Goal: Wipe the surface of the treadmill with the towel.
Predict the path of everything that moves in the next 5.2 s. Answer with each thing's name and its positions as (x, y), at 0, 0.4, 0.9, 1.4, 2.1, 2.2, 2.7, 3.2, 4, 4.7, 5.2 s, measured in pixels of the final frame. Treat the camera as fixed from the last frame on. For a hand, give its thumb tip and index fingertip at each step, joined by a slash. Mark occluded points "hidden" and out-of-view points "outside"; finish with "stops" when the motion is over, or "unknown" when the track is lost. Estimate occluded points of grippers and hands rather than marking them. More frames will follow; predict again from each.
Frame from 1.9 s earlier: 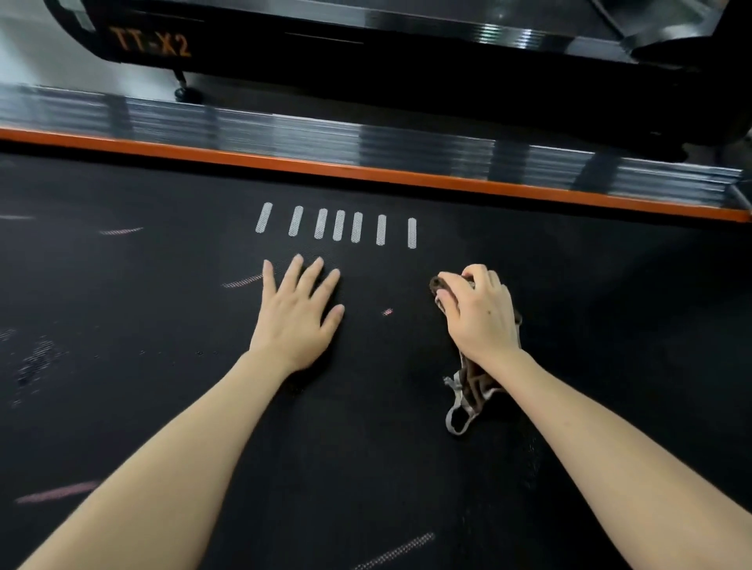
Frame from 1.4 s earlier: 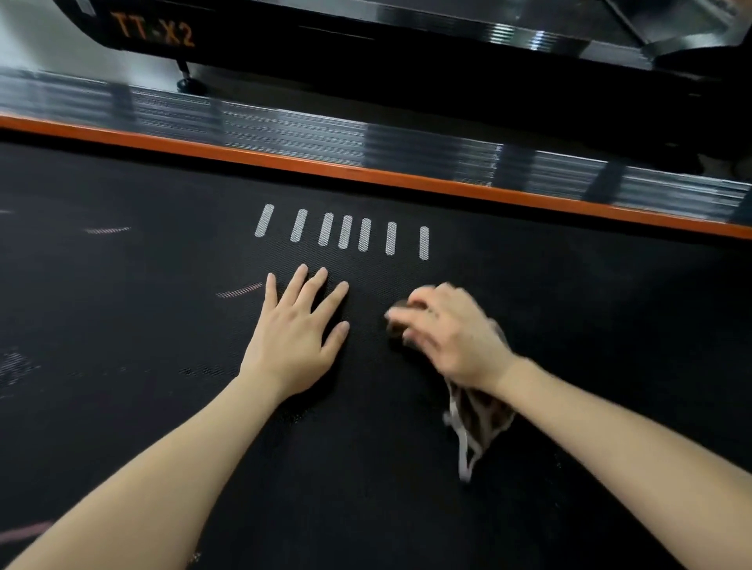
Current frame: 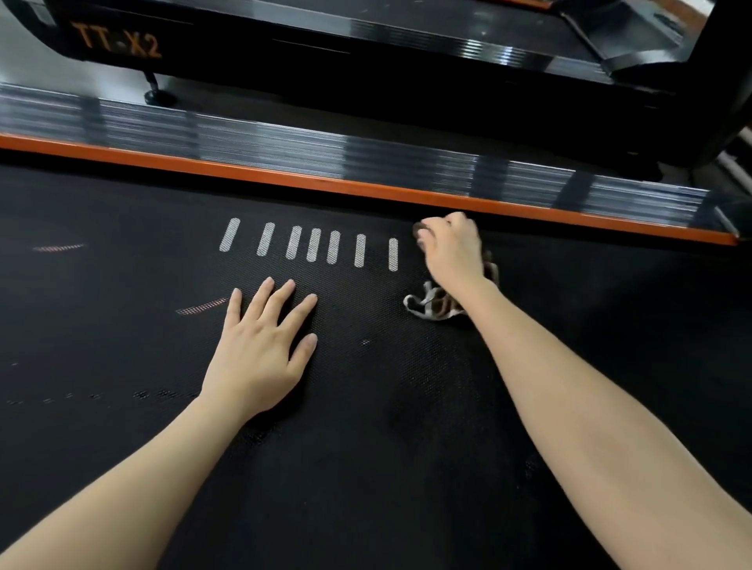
brown towel with grey trim: (447, 286) (474, 477) (425, 472) outside outside outside outside outside outside (308, 531) (272, 443)
left hand: (312, 333)/(308, 299) (312, 334)/(310, 292) (307, 330)/(310, 293) (305, 326)/(310, 289) outside/(311, 475) (299, 566)/(308, 473) outside/(305, 479) (280, 533)/(308, 471) (148, 434)/(168, 372) (172, 313)/(168, 274) (172, 302)/(180, 267)
right hand: (426, 226)/(428, 224) (395, 427)/(378, 401) (370, 431)/(356, 404) (402, 549)/(385, 505) outside/(390, 563) outside outside outside/(373, 569) outside/(253, 544) (259, 456)/(274, 421) (215, 389)/(230, 364)

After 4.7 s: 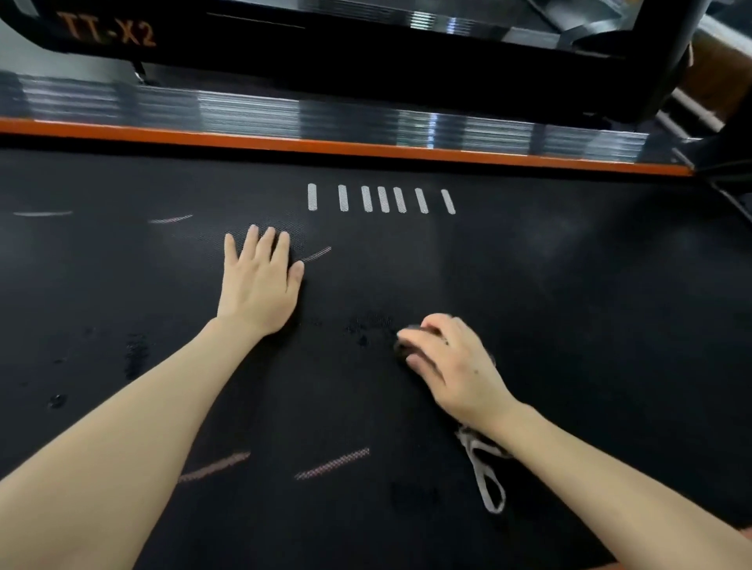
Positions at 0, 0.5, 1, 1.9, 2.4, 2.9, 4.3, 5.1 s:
brown towel with grey trim: (458, 394) (412, 342) (391, 278) (440, 220) (426, 210) (393, 307) (342, 459) (400, 508)
left hand: (297, 261)/(278, 233) (298, 251)/(282, 228) (303, 253)/(284, 230) (280, 225)/(273, 197) (280, 226)/(273, 199) (277, 227)/(272, 197) (171, 403)/(186, 347) (163, 404)/(181, 350)
right hand: (410, 350)/(404, 331) (358, 310)/(354, 296) (352, 234)/(355, 229) (443, 172)/(457, 175) (422, 166)/(438, 163) (352, 273)/(355, 264) (307, 391)/(318, 381) (387, 468)/(392, 444)

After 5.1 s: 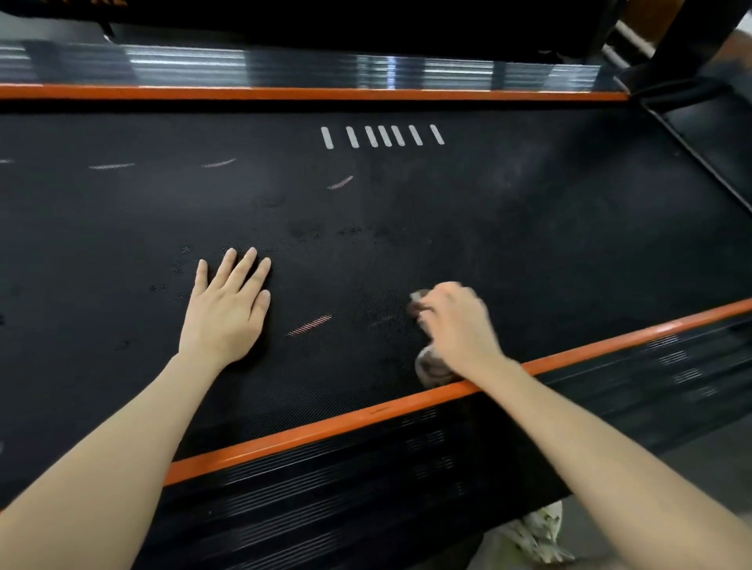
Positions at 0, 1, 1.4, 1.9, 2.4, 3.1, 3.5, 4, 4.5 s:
brown towel with grey trim: (437, 341) (459, 303) (382, 306) (386, 236) (360, 269) (366, 204) (355, 179) (314, 187) (309, 157)
left hand: (266, 289)/(261, 259) (266, 288)/(263, 260) (267, 288)/(264, 260) (249, 220)/(229, 190) (252, 219)/(232, 193) stops
right hand: (425, 317)/(425, 305) (456, 257)/(460, 253) (352, 261)/(353, 258) (369, 190)/(374, 187) (331, 233)/(330, 231) (350, 165)/(355, 166) (336, 175)/(339, 148) (287, 202)/(288, 182) (281, 159)/(282, 146)

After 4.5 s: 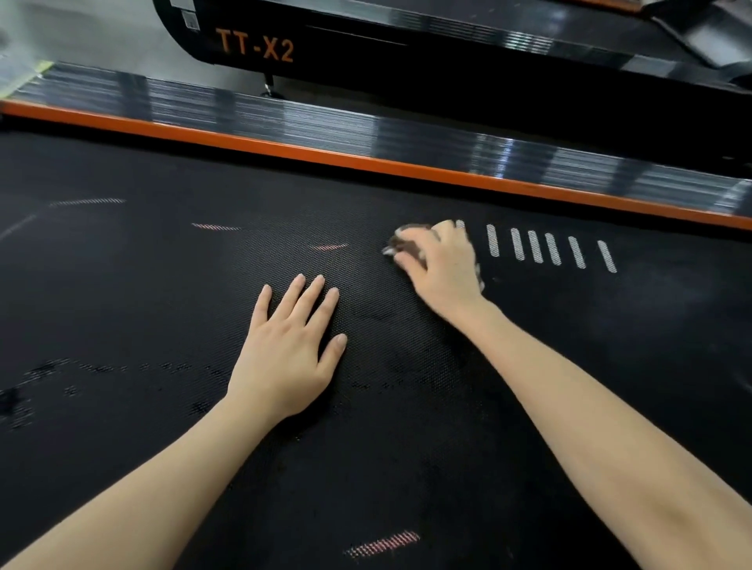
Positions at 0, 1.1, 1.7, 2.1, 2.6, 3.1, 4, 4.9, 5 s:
brown towel with grey trim: (432, 256) (411, 314) (442, 427) (462, 498) outside (458, 524) (418, 541) (461, 386) (415, 420)
left hand: (343, 330)/(331, 290) (342, 332)/(332, 285) (338, 330)/(330, 284) (336, 330)/(326, 285) (279, 473)/(278, 397) (270, 459)/(277, 398) (265, 482)/(280, 398) (282, 328)/(294, 286) (280, 331)/(291, 289)
right hand: (398, 252)/(403, 235) (367, 328)/(372, 295) (412, 453)/(403, 421) (426, 527)/(421, 484) outside (408, 536)/(415, 485) outside/(350, 534) (420, 364)/(422, 346) (363, 416)/(367, 389)

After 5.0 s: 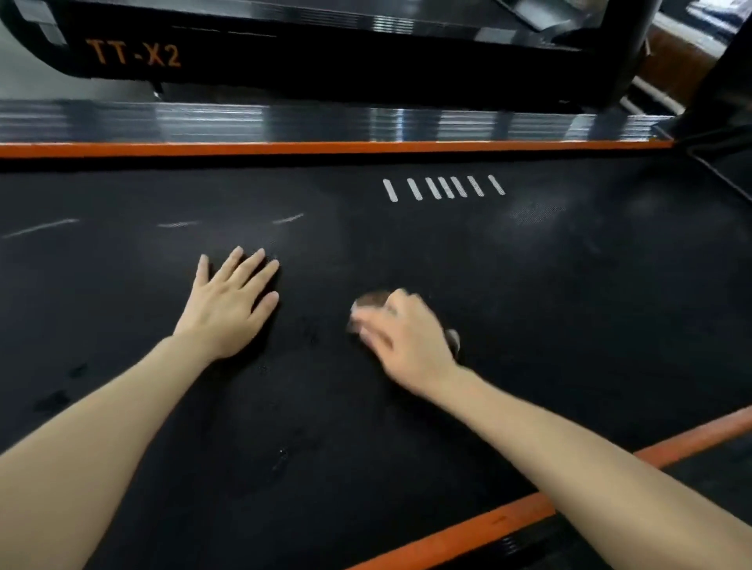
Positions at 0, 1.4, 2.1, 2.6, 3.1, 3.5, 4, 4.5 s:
brown towel with grey trim: (397, 323) (385, 236) (307, 247) (302, 251) (299, 264) (322, 242) (322, 220) (306, 228)
left hand: (277, 288)/(271, 258) (236, 250)/(231, 218) (236, 251)/(232, 227) stops
right hand: (363, 323)/(358, 311) (353, 215)/(356, 205) (266, 242)/(269, 238) (258, 246)/(260, 245) (279, 240)/(271, 233) (345, 166)/(351, 158) (288, 213)/(286, 204) (270, 218)/(265, 208)

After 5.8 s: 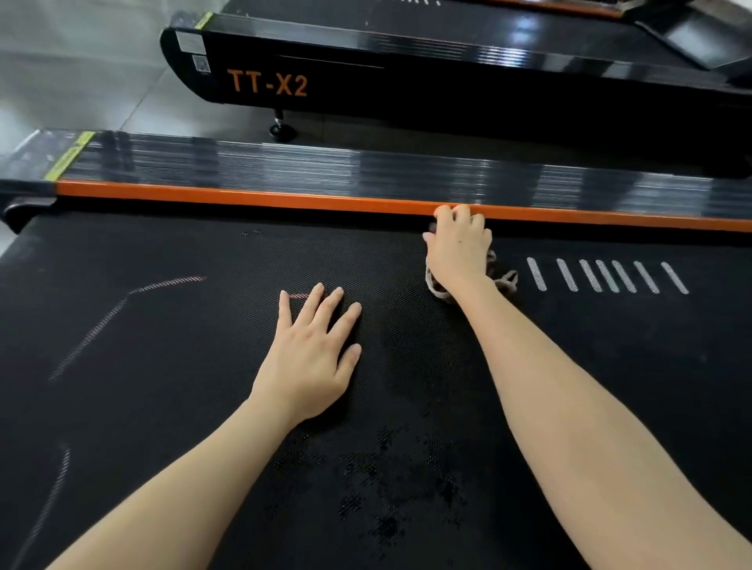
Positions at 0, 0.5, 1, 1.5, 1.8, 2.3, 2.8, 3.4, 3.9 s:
brown towel with grey trim: (464, 264) (445, 293) (506, 410) (503, 509) (509, 525) outside outside outside outside
left hand: (358, 341)/(354, 307) (357, 341)/(353, 302) (353, 341)/(351, 300) (341, 356)/(330, 310) outside/(285, 489) outside/(282, 496) outside/(283, 496) outside/(281, 491) outside/(261, 500)
right hand: (427, 229)/(441, 215) (392, 271)/(405, 257) (452, 396)/(455, 365) (431, 496)/(426, 442) (429, 508)/(429, 452) outside/(593, 556) outside (517, 544)/(510, 499) outside/(339, 540)

